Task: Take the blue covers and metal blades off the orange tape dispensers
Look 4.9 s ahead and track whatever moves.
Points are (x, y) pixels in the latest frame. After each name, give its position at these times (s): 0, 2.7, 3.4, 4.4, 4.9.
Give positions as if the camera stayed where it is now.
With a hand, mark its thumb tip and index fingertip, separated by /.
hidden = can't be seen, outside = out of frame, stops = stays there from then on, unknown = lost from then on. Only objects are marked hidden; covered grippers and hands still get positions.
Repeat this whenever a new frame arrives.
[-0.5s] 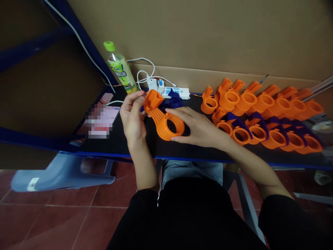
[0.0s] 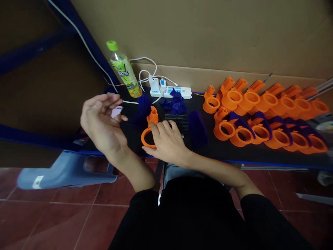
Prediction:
orange tape dispenser: (150, 129) (318, 136) stops
orange tape dispenser: (314, 142) (314, 138) (295, 110) (173, 125) hidden
blue cover sheet: (311, 131) (310, 128) (307, 90) (158, 96) (185, 105)
left hand: (102, 105)/(105, 99) (135, 98)/(141, 96) (146, 97)/(157, 100) unknown
right hand: (142, 147)/(151, 123) (306, 127)/(304, 126) (316, 93)/(319, 87) (171, 101)/(168, 100) (188, 87)/(188, 96)

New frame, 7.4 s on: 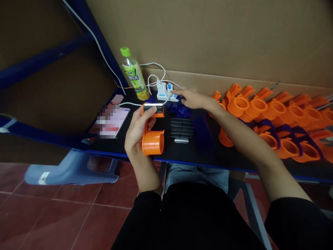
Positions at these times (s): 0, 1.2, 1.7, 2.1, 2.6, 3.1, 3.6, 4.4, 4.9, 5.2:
orange tape dispenser: (152, 132) (140, 130) (143, 131) (147, 133) (158, 137) (146, 131) stops
serrated metal blade: (153, 105) (177, 141) (177, 139) (177, 141) (181, 140) stops
black plastic insert: (155, 110) (136, 105) (143, 107) (150, 110) (165, 115) (183, 120) (184, 120) stops
left hand: (157, 107)/(151, 115) (133, 100)/(132, 111) (144, 104)/(138, 112) (150, 105)/(145, 112) (173, 115)/(166, 120) (146, 101)/(141, 113) (147, 101)/(142, 113) (149, 102)/(143, 114) (146, 100)/(145, 113) (149, 101)/(145, 113)
right hand: (179, 97)/(171, 95) (180, 145)/(184, 145) (182, 142)/(183, 143) (180, 141)/(182, 142) (171, 120)/(167, 114) (189, 121)/(189, 120) (191, 121)/(191, 121) (190, 122)/(190, 121) (196, 121)/(196, 109) (200, 123)/(198, 113)

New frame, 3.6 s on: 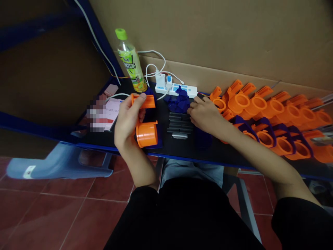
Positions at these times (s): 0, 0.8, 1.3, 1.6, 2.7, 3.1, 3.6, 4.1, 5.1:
orange tape dispenser: (145, 124) (146, 124) (146, 124) (147, 124) (161, 115) (292, 103) (321, 148) stops
orange tape dispenser: (298, 147) (298, 147) (298, 147) (298, 147) (298, 147) (298, 147) (298, 147) (298, 147) (318, 139)
blue cover sheet: (296, 134) (296, 134) (296, 134) (296, 134) (296, 134) (296, 134) (296, 134) (296, 134) (321, 121)
left hand: (146, 92)/(140, 105) (148, 94)/(141, 106) (145, 91)/(143, 105) (148, 93)/(144, 106) (145, 91)/(152, 94) (136, 90)/(145, 90) (142, 91)/(151, 92) stops
right hand: (192, 116)/(191, 116) (190, 118)/(190, 117) (197, 117)/(197, 104) (200, 119)/(198, 108) (171, 143)/(169, 109) (280, 125)/(315, 103) (317, 157)/outside (312, 158)/(315, 148) (325, 131)/outside

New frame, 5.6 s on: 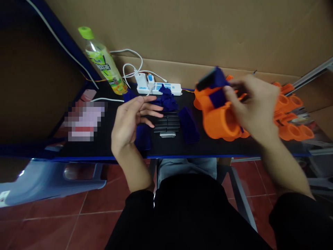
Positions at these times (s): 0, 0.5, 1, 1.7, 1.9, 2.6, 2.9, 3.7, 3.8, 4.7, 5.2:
orange tape dispenser: (217, 112) (127, 119) (102, 118) (107, 117) (114, 116) (132, 125) (137, 129) (134, 132) (134, 132) (123, 132) (126, 133)
blue cover sheet: (217, 87) (138, 101) (145, 131) (141, 138) (141, 143) (143, 137) stops
small blue blade cover: hidden (90, 93) (62, 101) (63, 102) (66, 97) (132, 94) (137, 101) (163, 94) (162, 103) hidden hidden
serrated metal blade: hidden hidden hidden hidden hidden (116, 90) (123, 97) (127, 101) (130, 101) (166, 135) (164, 135)
black plastic insert: (205, 81) hidden hidden hidden hidden (118, 95) (126, 100) (133, 106) (135, 106) (121, 104) (125, 104)
left hand: (143, 95)/(157, 101) (92, 87)/(115, 91) (21, 92)/(87, 92) (44, 94)/(77, 93) (56, 88)/(92, 93) (121, 94)/(120, 99) (131, 97)/(125, 103) (134, 101)/(128, 107) (137, 104)/(131, 109) (113, 100)/(116, 107) (121, 100)/(123, 106)
right hand: (225, 87)/(224, 86) (143, 91)/(140, 92) (152, 117)/(151, 113) (148, 124)/(146, 125) (147, 123)/(147, 125) (135, 102)/(128, 85) (139, 106)/(134, 93) (161, 92)/(158, 90) (150, 92)/(147, 94) (174, 133)/(173, 135) (168, 133)/(171, 134)

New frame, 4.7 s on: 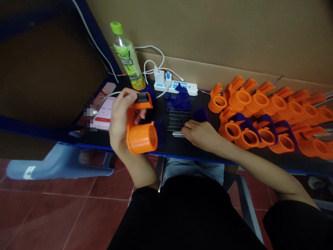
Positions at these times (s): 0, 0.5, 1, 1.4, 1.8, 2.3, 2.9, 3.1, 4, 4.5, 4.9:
orange tape dispenser: (139, 126) (142, 127) (148, 125) (140, 119) (144, 120) (213, 111) (321, 147) (312, 146) stops
orange tape dispenser: (282, 141) (282, 141) (282, 141) (282, 141) (282, 141) (282, 141) (282, 141) (282, 141) (282, 138) (309, 106) (161, 119)
blue cover sheet: (283, 127) (283, 127) (283, 127) (283, 127) (283, 127) (283, 127) (283, 127) (283, 127) (283, 126) (326, 73) (153, 90)
black plastic insert: (142, 98) (145, 98) (162, 100) (173, 110) (174, 109) (180, 112) hidden hidden hidden hidden hidden
left hand: (136, 93)/(137, 100) (143, 94)/(143, 101) (149, 93)/(148, 102) (128, 87)/(132, 98) (130, 88)/(136, 97) (121, 85)/(140, 92) (112, 83)/(130, 92) (116, 86)/(133, 93) (113, 84)/(126, 91) (125, 83)/(148, 97) unknown
right hand: (186, 132)/(185, 135) (181, 132)/(183, 133) (166, 103)/(163, 99) (175, 110)/(175, 109) (171, 104)/(171, 108) (211, 135)/(228, 106) (307, 146)/(325, 148) (288, 149)/(305, 145) (286, 129)/(291, 128) (302, 79)/(309, 63) (166, 98)/(162, 96)

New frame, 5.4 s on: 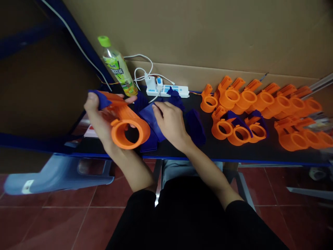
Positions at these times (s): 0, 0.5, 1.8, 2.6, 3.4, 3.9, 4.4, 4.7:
orange tape dispenser: (124, 122) (114, 121) (143, 131) (141, 127) (141, 137) (127, 129) (139, 129) (151, 131)
blue cover sheet: (151, 119) (148, 135) hidden hidden hidden (150, 136) (150, 136) hidden
small blue blade cover: (100, 99) (82, 100) (136, 101) (169, 90) (165, 96) (165, 96) (165, 96) hidden
serrated metal blade: hidden hidden hidden (120, 97) (146, 112) (169, 136) (170, 136) (172, 135)
black plastic insert: hidden hidden hidden (129, 102) (147, 117) (111, 104) (128, 105) (145, 108)
left hand: (86, 91)/(111, 95) (60, 93)/(106, 96) (128, 94)/(135, 104) (127, 96)/(129, 107) (158, 121)/(147, 123) (111, 100)/(110, 109) (129, 100)/(128, 109) (155, 104)/(147, 113)
right hand: (155, 105)/(151, 106) (156, 123)/(153, 119) (143, 113)/(148, 105) (171, 88)/(170, 90) (155, 113)/(156, 115) (178, 135)/(178, 138) (173, 134)/(177, 136) (153, 110)/(146, 103)

